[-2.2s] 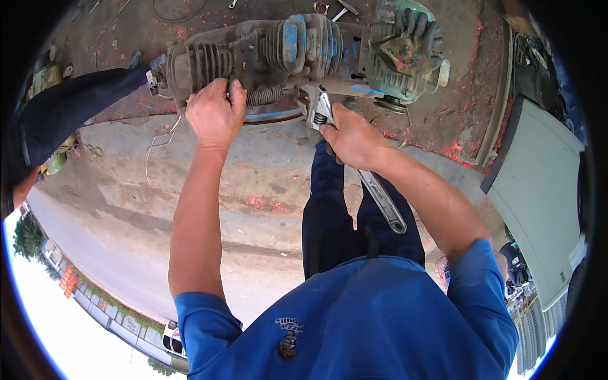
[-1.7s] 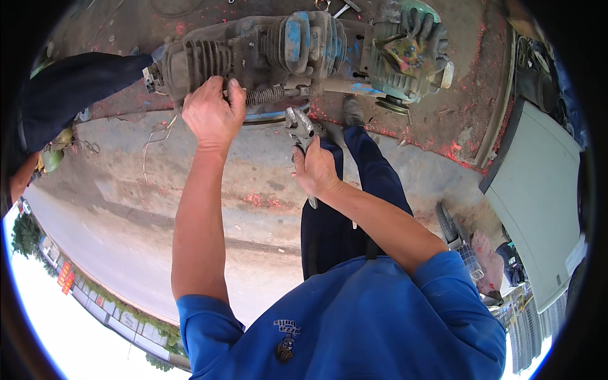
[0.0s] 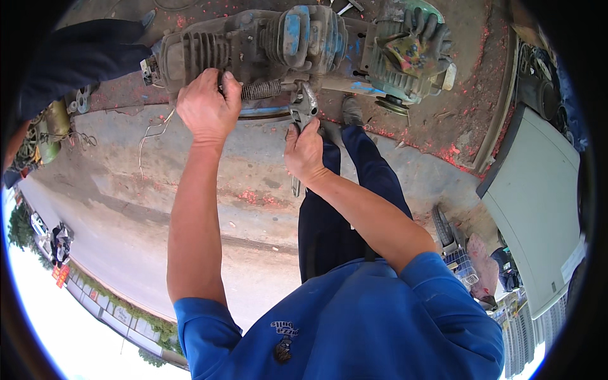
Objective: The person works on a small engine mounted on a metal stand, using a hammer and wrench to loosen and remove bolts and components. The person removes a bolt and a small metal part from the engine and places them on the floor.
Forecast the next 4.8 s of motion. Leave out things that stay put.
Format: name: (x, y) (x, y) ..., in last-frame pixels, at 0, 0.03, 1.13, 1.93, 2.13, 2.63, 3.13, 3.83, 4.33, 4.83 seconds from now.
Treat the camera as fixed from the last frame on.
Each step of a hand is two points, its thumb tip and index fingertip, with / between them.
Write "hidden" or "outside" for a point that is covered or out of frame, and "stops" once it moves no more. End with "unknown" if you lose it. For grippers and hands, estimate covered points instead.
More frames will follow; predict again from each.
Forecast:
large silver adjustable wrench: (299, 138) (300, 137) (309, 148) (350, 158) (358, 154) (355, 157) (354, 156) (328, 158) (326, 156) (327, 173)
left hand: (228, 74)/(221, 81) (228, 74)/(221, 81) (227, 78)/(219, 85) (230, 80)/(220, 86) (230, 80)/(220, 86) (230, 80)/(220, 83) (231, 79)/(220, 85) (228, 81)/(218, 91) (232, 78)/(218, 86) (239, 115)/(215, 92)
right hand: (292, 132)/(304, 127) (290, 132)/(302, 126) (298, 139)/(310, 129) (318, 115)/(325, 119) (318, 110)/(329, 114) (317, 111)/(330, 118) (319, 111)/(330, 116) (326, 173)/(334, 169) (325, 172)/(333, 165) (302, 183)/(319, 166)

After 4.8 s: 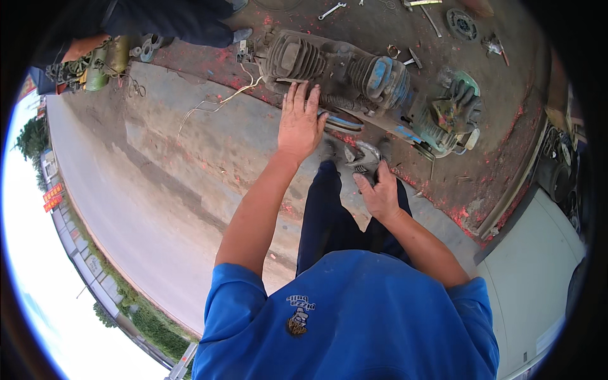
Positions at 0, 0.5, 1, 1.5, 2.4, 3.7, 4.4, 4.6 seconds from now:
large silver adjustable wrench: (372, 176) (285, 144) (281, 139) (268, 143) (258, 145) (266, 142) (279, 137) (268, 129)
left hand: (324, 114)/(316, 90) (278, 160)/(278, 157) (279, 160)/(290, 168) (260, 152)/(265, 169) (242, 135)/(245, 121) (274, 95)/(277, 83) (241, 150)/(244, 144) (240, 155)/(242, 150)
right hand: (354, 176)/(368, 170) (280, 127)/(291, 121) (279, 121)/(290, 122) (272, 116)/(285, 119) (254, 124)/(264, 124) (274, 118)/(270, 120) (280, 105)/(274, 110) (275, 99)/(268, 105)

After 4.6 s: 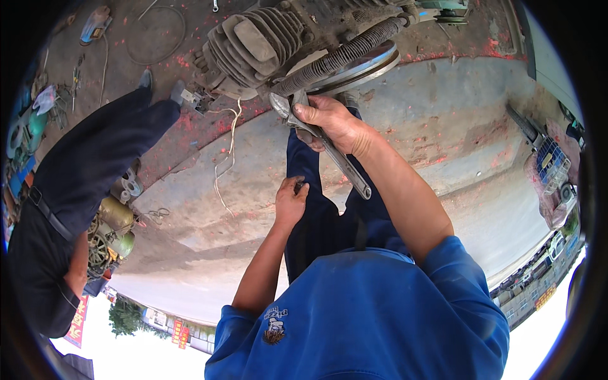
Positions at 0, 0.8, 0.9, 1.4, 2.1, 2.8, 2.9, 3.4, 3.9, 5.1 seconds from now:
large silver adjustable wrench: (325, 142) (332, 166) (340, 157) (330, 159) (226, 172) (331, 170) (332, 169) (293, 180) (315, 178) (291, 194)
left hand: (306, 185)/(302, 179) (264, 197)/(263, 192) (269, 200)/(268, 196) (264, 201)/(264, 199) (263, 204)/(264, 201) (269, 203)/(269, 200) (268, 202)/(268, 199) (264, 202)/(266, 200) (262, 195)/(262, 192) (225, 190)/(233, 186)
right hand: (295, 104)/(292, 118) (311, 121)/(309, 129) (312, 117)/(309, 125) (309, 119)/(301, 126) (267, 101)/(253, 111) (312, 129)/(306, 138) (314, 129)/(307, 138) (285, 110)/(277, 129) (298, 123)/(295, 135) (286, 131)/(282, 142)

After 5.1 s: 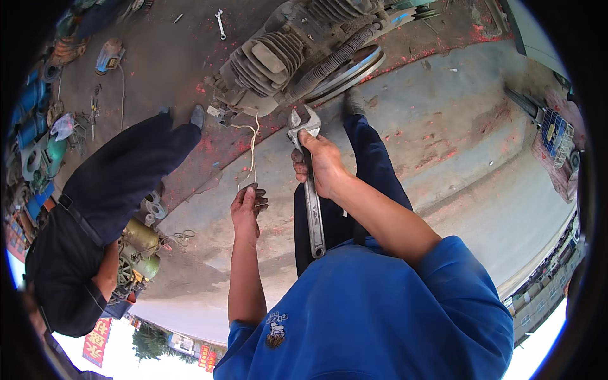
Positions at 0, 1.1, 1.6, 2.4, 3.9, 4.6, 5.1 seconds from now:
large silver adjustable wrench: (310, 180) (299, 165) (272, 169) (387, 152) outside hidden hidden
left hand: (252, 189)/(258, 186) (280, 212)/(282, 212) (281, 208)/(283, 207) (339, 68)/(316, 48) outside unknown
right hand: (301, 128)/(298, 138) (295, 106)/(289, 122) (289, 107)/(280, 122) (446, 144)/(442, 144) unknown

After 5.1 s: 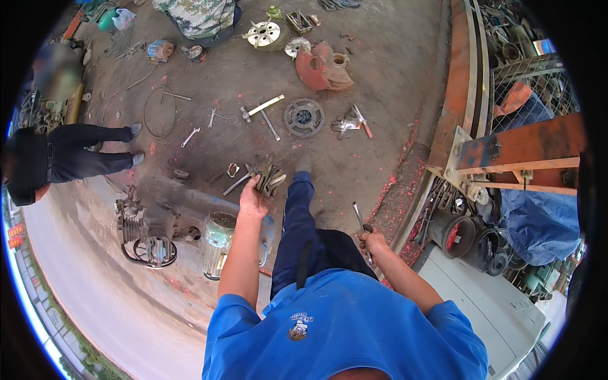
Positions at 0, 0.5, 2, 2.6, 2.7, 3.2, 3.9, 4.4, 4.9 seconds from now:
large silver adjustable wrench: (364, 233) (366, 228) (302, 170) stops
dirty work gloves: (267, 180) (328, 87) (336, 64) stops
air compressor with blue tank and green motor: (190, 228) (190, 228) (190, 228) (241, 236) (234, 235) (230, 233) (230, 217) (230, 212) (230, 212)
left hand: (259, 176)/(265, 173) (327, 79)/(325, 81) (291, 267)/(290, 269) (203, 284)/(198, 277) (204, 285)/(198, 277) (203, 284)/(198, 274) (202, 281)/(202, 273) (202, 281)/(205, 276) (204, 283)/(207, 276)
right hand: (360, 237)/(363, 227) (360, 200)/(366, 197) (309, 171)/(307, 159) (225, 213)/(218, 218) (222, 215)/(218, 221) (223, 220)/(221, 226) (225, 220)/(215, 218) (219, 215)/(210, 212) (211, 213)/(205, 210)

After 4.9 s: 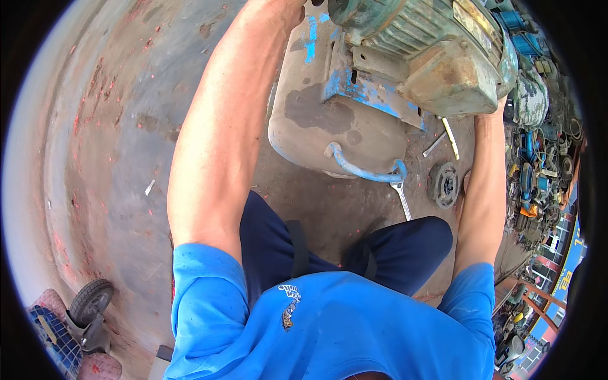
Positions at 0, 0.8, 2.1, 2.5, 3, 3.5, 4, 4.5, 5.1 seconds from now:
air compressor with blue tank and green motor: (375, 76) (337, 64) (335, 59) (356, 64) (345, 40) (337, 47) (335, 67) stops
short rusty bolt: hidden hidden hidden hidden (411, 129) (417, 138) (410, 178) (409, 199) (461, 190)
small metal nut: hidden hidden hidden hidden (404, 166) (404, 166) (404, 166) (404, 166) (451, 200)
left hand: outside outside (295, 7)/outside (392, 187)/(392, 164) (386, 174)/(357, 166) (391, 176)/(358, 160) (405, 193)/(409, 187) (391, 170)/(392, 165) (455, 197)/(455, 199)
right hand: (500, 70)/(482, 51) (480, 29)/(461, 12) (408, 172)/(411, 151) (417, 202)/(418, 198) (406, 143)/(404, 135) (421, 138)/(414, 134) (406, 180)/(402, 176) (404, 197)/(402, 195) (458, 200)/(463, 193)

